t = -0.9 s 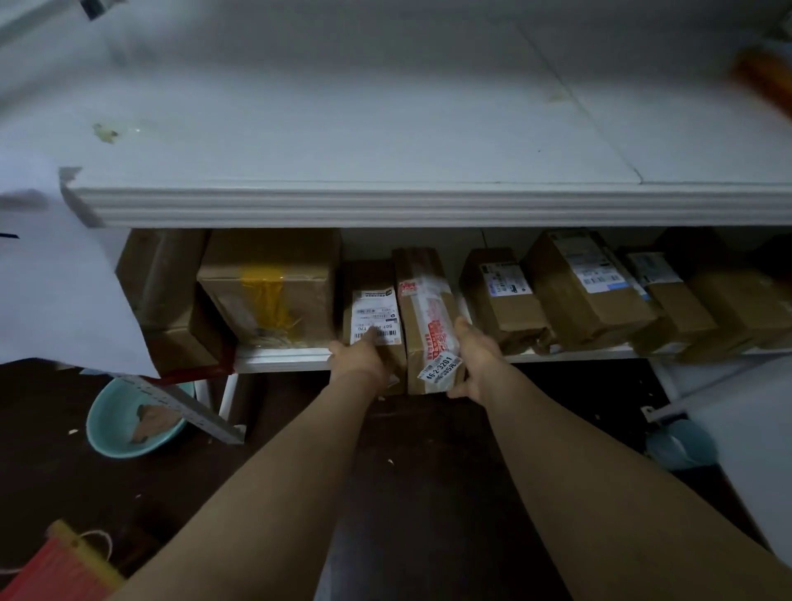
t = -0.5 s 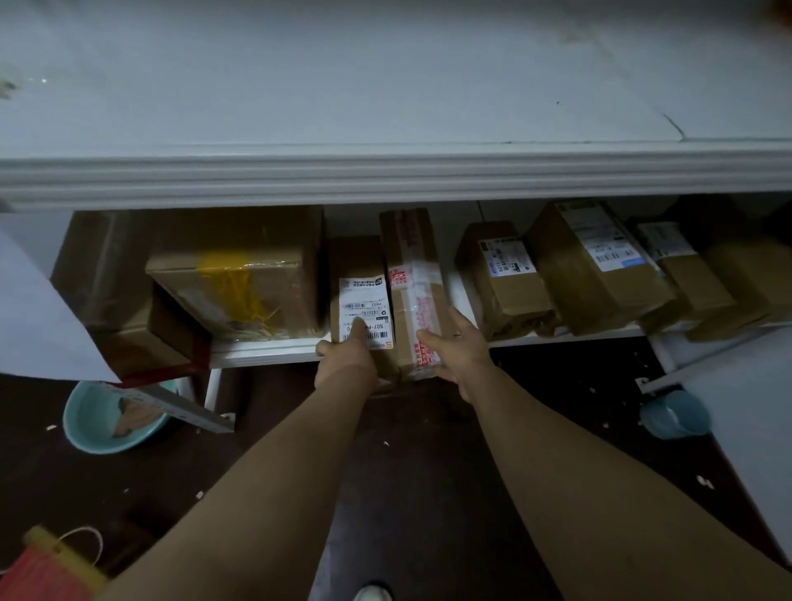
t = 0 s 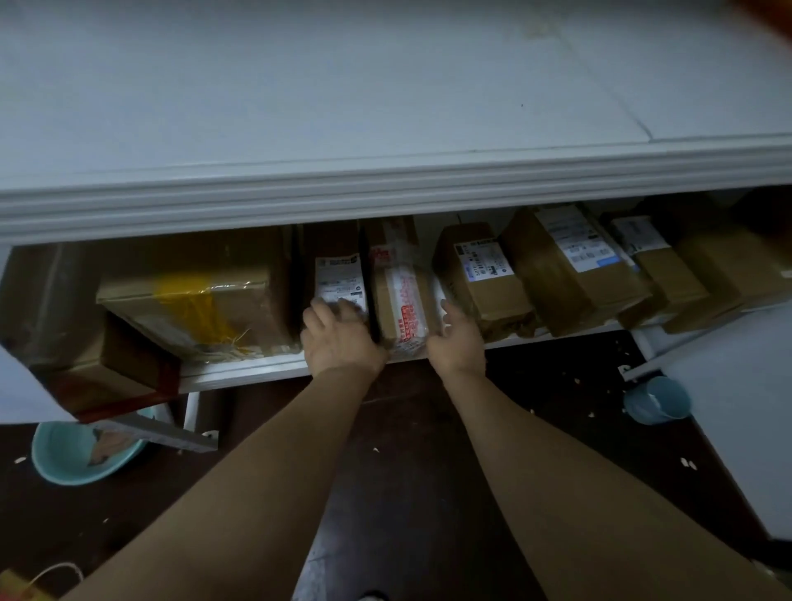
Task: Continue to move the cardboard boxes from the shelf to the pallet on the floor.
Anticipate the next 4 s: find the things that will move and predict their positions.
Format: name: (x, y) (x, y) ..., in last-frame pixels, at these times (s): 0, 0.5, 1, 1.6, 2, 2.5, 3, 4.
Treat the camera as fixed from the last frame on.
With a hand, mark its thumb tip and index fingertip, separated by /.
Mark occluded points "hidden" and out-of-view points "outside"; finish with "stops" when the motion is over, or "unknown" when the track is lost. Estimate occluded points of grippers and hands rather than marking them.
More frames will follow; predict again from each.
small cardboard box with square white label: (484, 279) (486, 268) (472, 268) (434, 269) (436, 273) (440, 282) (440, 282) hidden
cardboard box with white-and-blue label: (574, 265) (571, 260) (565, 254) (506, 270) (496, 272) (502, 272) (500, 268) hidden
left hand: (380, 340)/(339, 297) (501, 334)/(529, 283) (503, 327)/(511, 296) (478, 330)/(458, 260) (491, 328)/(479, 279) (495, 308)/(502, 273) (567, 326)/(563, 310) outside
right hand: (432, 329)/(440, 295) (566, 287)/(624, 246) (575, 265)/(613, 239) (516, 287)/(548, 266) (488, 305)/(517, 282) (554, 323)/(560, 290) (605, 306)/(621, 272) outside

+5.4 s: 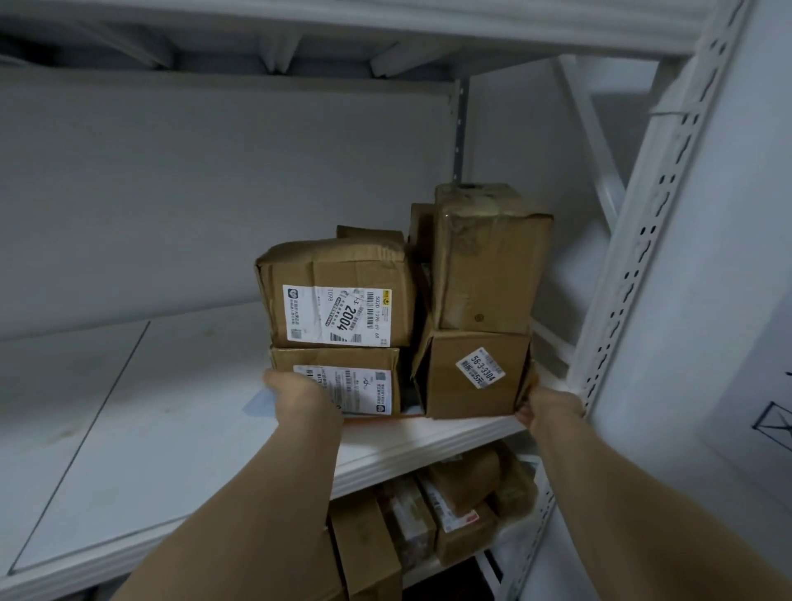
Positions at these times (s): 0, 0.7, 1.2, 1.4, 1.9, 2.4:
stack of cardboard boxes on an orange-edged mailer: (408, 316) (392, 321) (407, 321) (405, 321) (441, 326) (455, 327)
left hand: (270, 370)/(294, 384) (274, 315)/(311, 346) (292, 320)/(315, 356) (290, 322)/(313, 361) (326, 306)/(350, 319) (318, 305)/(353, 324)
right hand: (524, 395)/(527, 401) (467, 449)/(467, 453) (476, 419)/(480, 427) (472, 430)/(478, 436) (431, 442)/(440, 460) (435, 413)/(446, 436)

